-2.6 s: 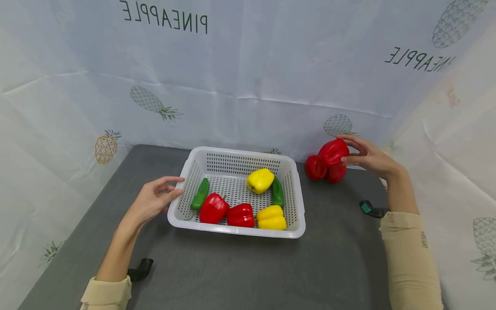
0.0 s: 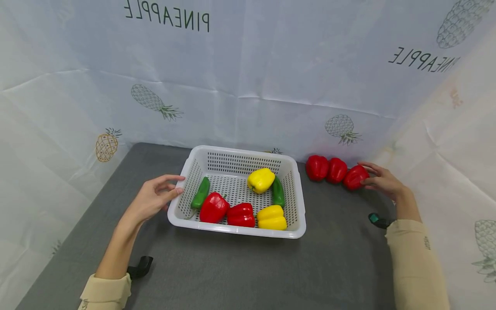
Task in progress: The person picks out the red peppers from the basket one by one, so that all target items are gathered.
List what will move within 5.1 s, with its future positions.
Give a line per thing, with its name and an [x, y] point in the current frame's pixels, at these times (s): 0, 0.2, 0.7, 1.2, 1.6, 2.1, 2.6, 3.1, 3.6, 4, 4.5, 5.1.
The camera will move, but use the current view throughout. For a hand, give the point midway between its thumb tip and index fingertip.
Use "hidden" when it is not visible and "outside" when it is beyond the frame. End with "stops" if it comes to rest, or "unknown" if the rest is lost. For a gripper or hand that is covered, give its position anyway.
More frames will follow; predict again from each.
right hand: [360, 172] [360, 171] [360, 170] [359, 170] [357, 170] [359, 168] [358, 159] [345, 150] [320, 146] [297, 147] [262, 155] [230, 173]

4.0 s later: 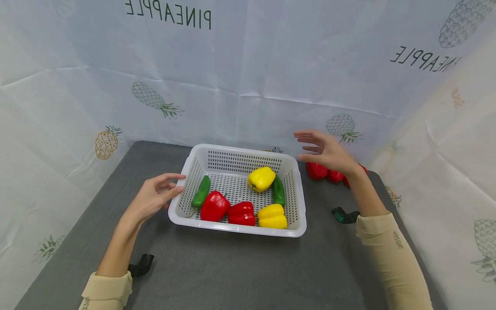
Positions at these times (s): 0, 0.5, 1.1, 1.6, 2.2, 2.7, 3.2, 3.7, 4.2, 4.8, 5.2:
red bell pepper: [215, 206] [215, 206] [215, 206] [215, 206] [215, 206] [214, 206] [215, 203] [220, 192] [228, 185] [251, 170] [273, 163]
right hand: [298, 146] [263, 154] [231, 172] [216, 188] [214, 202] [214, 204] [215, 200] [222, 187] [232, 180] [257, 166] [281, 160]

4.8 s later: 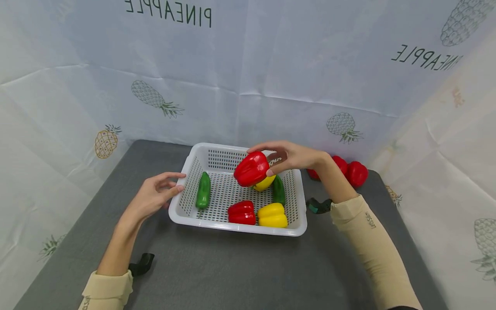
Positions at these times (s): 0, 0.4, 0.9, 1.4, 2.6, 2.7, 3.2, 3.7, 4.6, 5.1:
red bell pepper: [252, 169] [274, 162] [298, 159] [313, 163] [322, 184] [322, 185] [321, 189] stops
right hand: [258, 165] [281, 159] [308, 156] [322, 160] [330, 182] [329, 183] [328, 187] [328, 187] stops

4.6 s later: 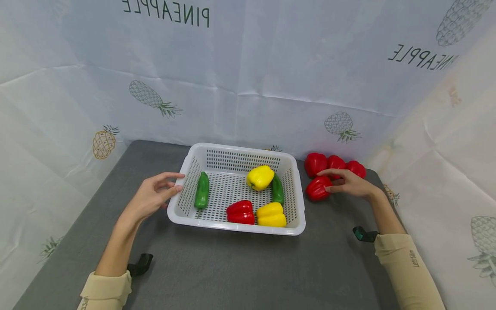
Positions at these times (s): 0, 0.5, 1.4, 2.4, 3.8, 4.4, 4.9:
right hand: [324, 184] [325, 182] [325, 179] [323, 177] [297, 161] [275, 162] [257, 163]

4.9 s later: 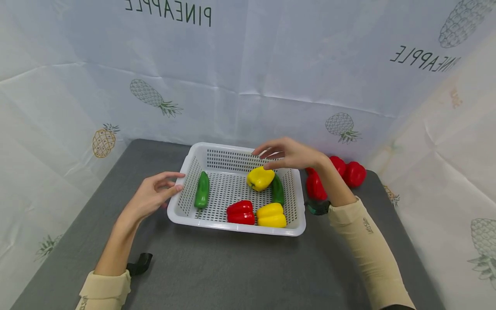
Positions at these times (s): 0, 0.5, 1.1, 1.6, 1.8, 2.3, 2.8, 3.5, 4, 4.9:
red bell pepper: [240, 213] [240, 213] [240, 213] [240, 213] [240, 213] [241, 213] [243, 205] [249, 194] [261, 184] [292, 177]
right hand: [258, 163] [242, 175] [233, 196] [235, 208] [236, 210] [236, 211] [240, 203] [246, 192] [260, 182] [291, 174]

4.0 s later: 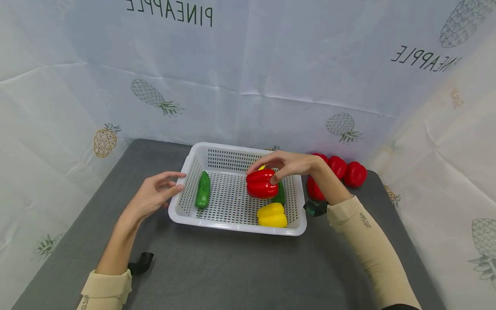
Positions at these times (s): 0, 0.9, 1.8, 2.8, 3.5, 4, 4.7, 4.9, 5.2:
red bell pepper: [262, 183] [292, 177] [318, 170] [329, 177] [343, 183] [347, 187] stops
right hand: [260, 182] [292, 173] [320, 164] [335, 169] [346, 174] [352, 179] [355, 179] [354, 179] [350, 181]

